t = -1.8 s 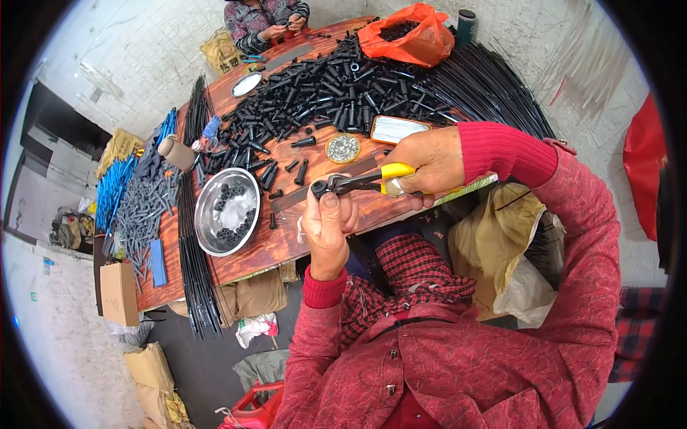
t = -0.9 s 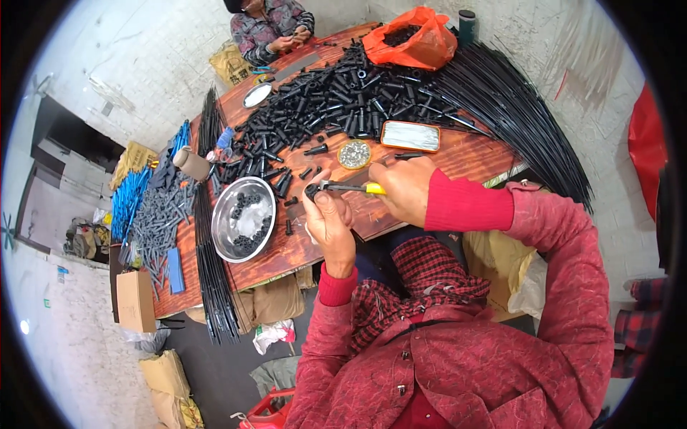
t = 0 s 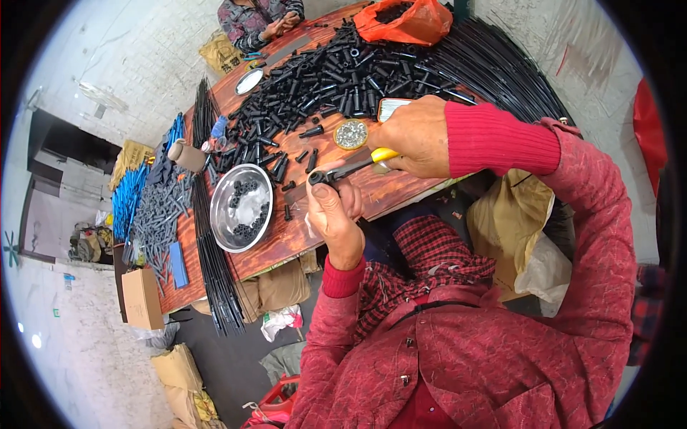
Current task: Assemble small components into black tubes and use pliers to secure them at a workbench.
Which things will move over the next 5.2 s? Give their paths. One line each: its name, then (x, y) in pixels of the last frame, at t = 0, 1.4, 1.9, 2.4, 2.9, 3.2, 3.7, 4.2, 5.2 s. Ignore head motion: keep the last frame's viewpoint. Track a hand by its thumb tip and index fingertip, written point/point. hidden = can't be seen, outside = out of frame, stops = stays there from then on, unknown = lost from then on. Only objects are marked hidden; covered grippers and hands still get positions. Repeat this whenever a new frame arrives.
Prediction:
yellow-handled pliers: (367, 161) (397, 162) stops
black rib assembly with tube hub: (320, 181) (323, 238) (173, 266) (201, 241) (208, 257) (206, 253) (206, 251) (202, 254) hidden
left hand: (312, 187)/(340, 165) (326, 236)/(332, 216) (189, 276)/(191, 278) (204, 243)/(196, 248) (214, 237)/(199, 245) (212, 239)/(198, 243) (211, 238)/(200, 236) (213, 242)/(199, 237) (414, 261)/(425, 259)
right hand: (390, 167)/(388, 151) outside (547, 418)/outside outside outside (340, 405)/outside (417, 357)/(348, 421) (417, 299)/(359, 294) (317, 342)/(313, 338)

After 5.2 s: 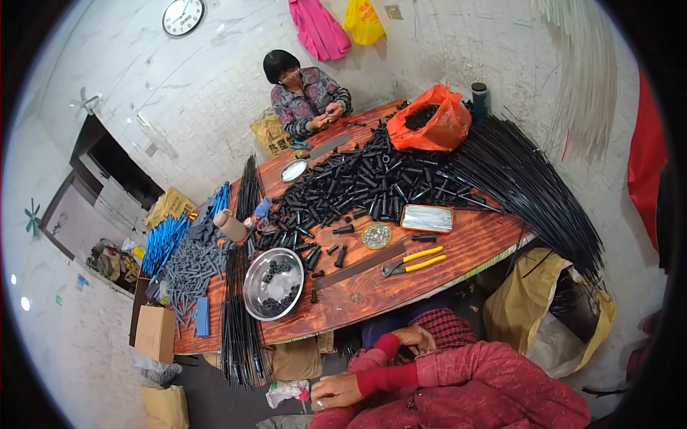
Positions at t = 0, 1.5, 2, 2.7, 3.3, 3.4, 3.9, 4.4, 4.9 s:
bunch of thin black umbrella ribs: hidden hidden hidden hidden hidden hidden hidden (525, 174) (526, 128)
left hand: (424, 349)/(435, 347) (417, 335)/(427, 336) (417, 335)/(424, 336) (413, 341)/(419, 340) (406, 335)/(413, 332) stops
right hand: (321, 406)/(318, 402) (328, 407)/(325, 406) (334, 397)/(336, 394) (400, 343)/(398, 338) (520, 193)/(523, 189) (520, 193)/(524, 192) (519, 181)/(525, 176) (521, 178)/(527, 175) (525, 133)/(523, 137)

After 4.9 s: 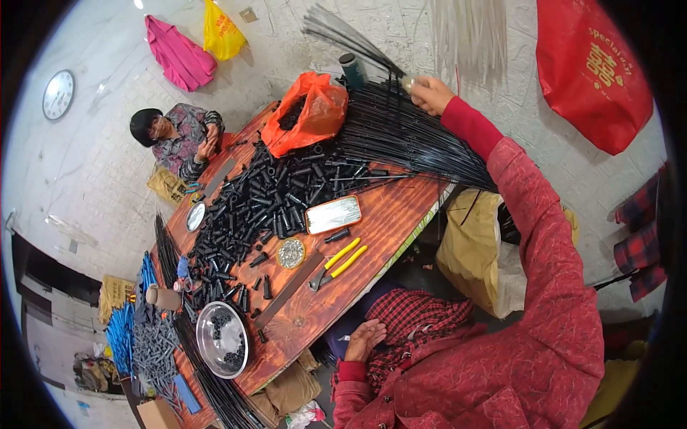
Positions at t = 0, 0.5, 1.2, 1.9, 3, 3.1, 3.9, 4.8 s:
bunch of thin black umbrella ribs: (406, 82) (374, 39) (326, 130) (327, 277) (288, 301) (286, 299) (234, 335) (271, 310)
left hand: (372, 328)/(377, 321) (368, 334)/(372, 328) (367, 316)/(372, 305) (343, 363)/(349, 356) (307, 308)/(318, 292) (304, 306)/(315, 292) (236, 316)/(241, 298) (257, 307)/(264, 287)
right hand: (405, 87)/(405, 92) (381, 47)/(369, 51) (357, 162)/(348, 160) (373, 285)/(362, 284) (330, 312)/(318, 306) (327, 310)/(317, 304) (406, 156)/(373, 175) (303, 308)/(305, 309)

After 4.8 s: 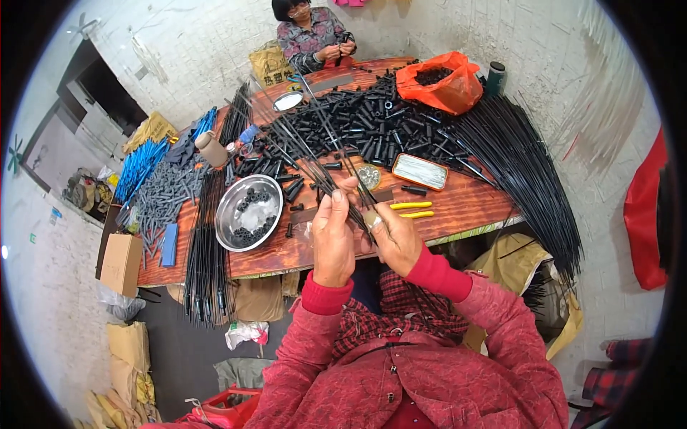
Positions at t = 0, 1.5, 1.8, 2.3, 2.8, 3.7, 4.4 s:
bunch of thin black umbrella ribs: (343, 204) (356, 200) (358, 203) (375, 205) (382, 229) (394, 255) (392, 260)
left hand: (336, 192)/(351, 180) (358, 201)/(359, 193) (358, 202)/(363, 203) (329, 202)/(315, 175) (362, 206)/(383, 191) (390, 254)/(390, 209) (409, 272)/(409, 236)
right hand: (372, 220)/(370, 223) (375, 221)/(380, 220) (368, 218)/(364, 227) (387, 216)/(376, 222) (396, 233)/(385, 253) (401, 258)/(390, 275) (402, 267)/(380, 275)

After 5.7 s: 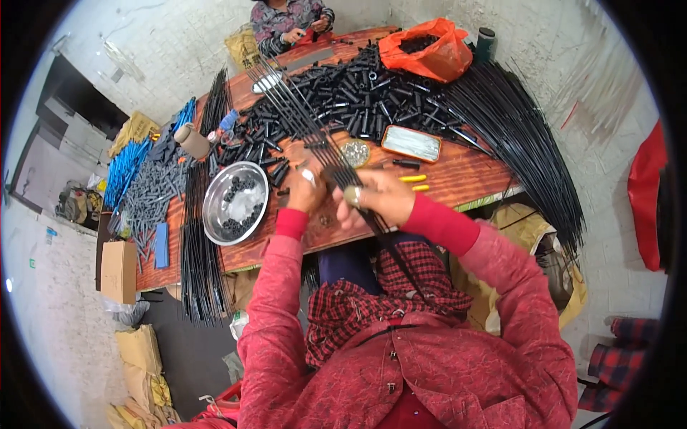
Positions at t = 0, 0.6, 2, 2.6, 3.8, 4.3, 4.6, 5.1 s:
bunch of thin black umbrella ribs: (343, 177) (318, 190) (341, 219) (336, 209) (339, 192) (350, 216) stops
single thin black umbrella rib: hidden hidden hidden hidden hidden (478, 149) (498, 163) (517, 114)
left hand: (330, 170)/(331, 160) (331, 171)/(335, 169) (359, 243)/(368, 207) (356, 239)/(357, 214) (331, 217)/(331, 204) (316, 219)/(319, 211) stops
right hand: (348, 191)/(337, 196) (362, 248)/(358, 249) (361, 252)/(361, 239) (336, 237)/(330, 215) (338, 233)/(332, 219) (486, 144)/(485, 139) (503, 168)/(504, 162) (518, 114)/(515, 112)

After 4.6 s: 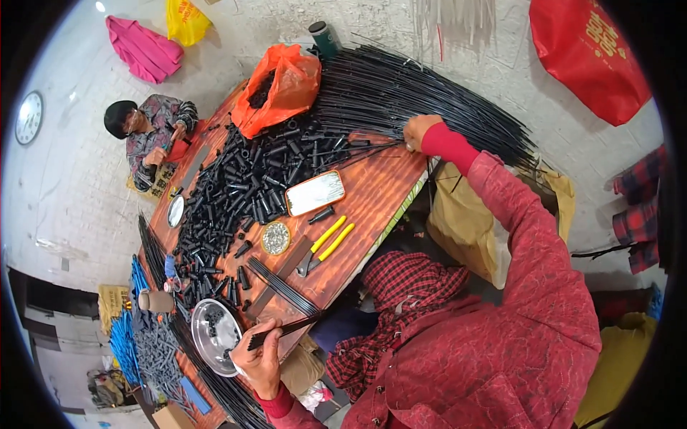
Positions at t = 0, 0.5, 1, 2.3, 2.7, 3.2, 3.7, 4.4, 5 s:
bunch of thin black umbrella ribs: (303, 305) (304, 306) (290, 312) (285, 325) (283, 327) (293, 320) (286, 318) (283, 316) (275, 315)
single thin black umbrella rib: (406, 143) (386, 92) (339, 112) (292, 286) (312, 303) (311, 304) hidden hidden hidden
right hand: (413, 144)/(411, 138) (386, 92)/(383, 91) (320, 97)/(306, 101) (295, 293)/(292, 289) (324, 314)/(319, 309) (328, 314)/(318, 311) (323, 313)/(316, 308) (320, 316)/(310, 310) (309, 322)/(297, 312)

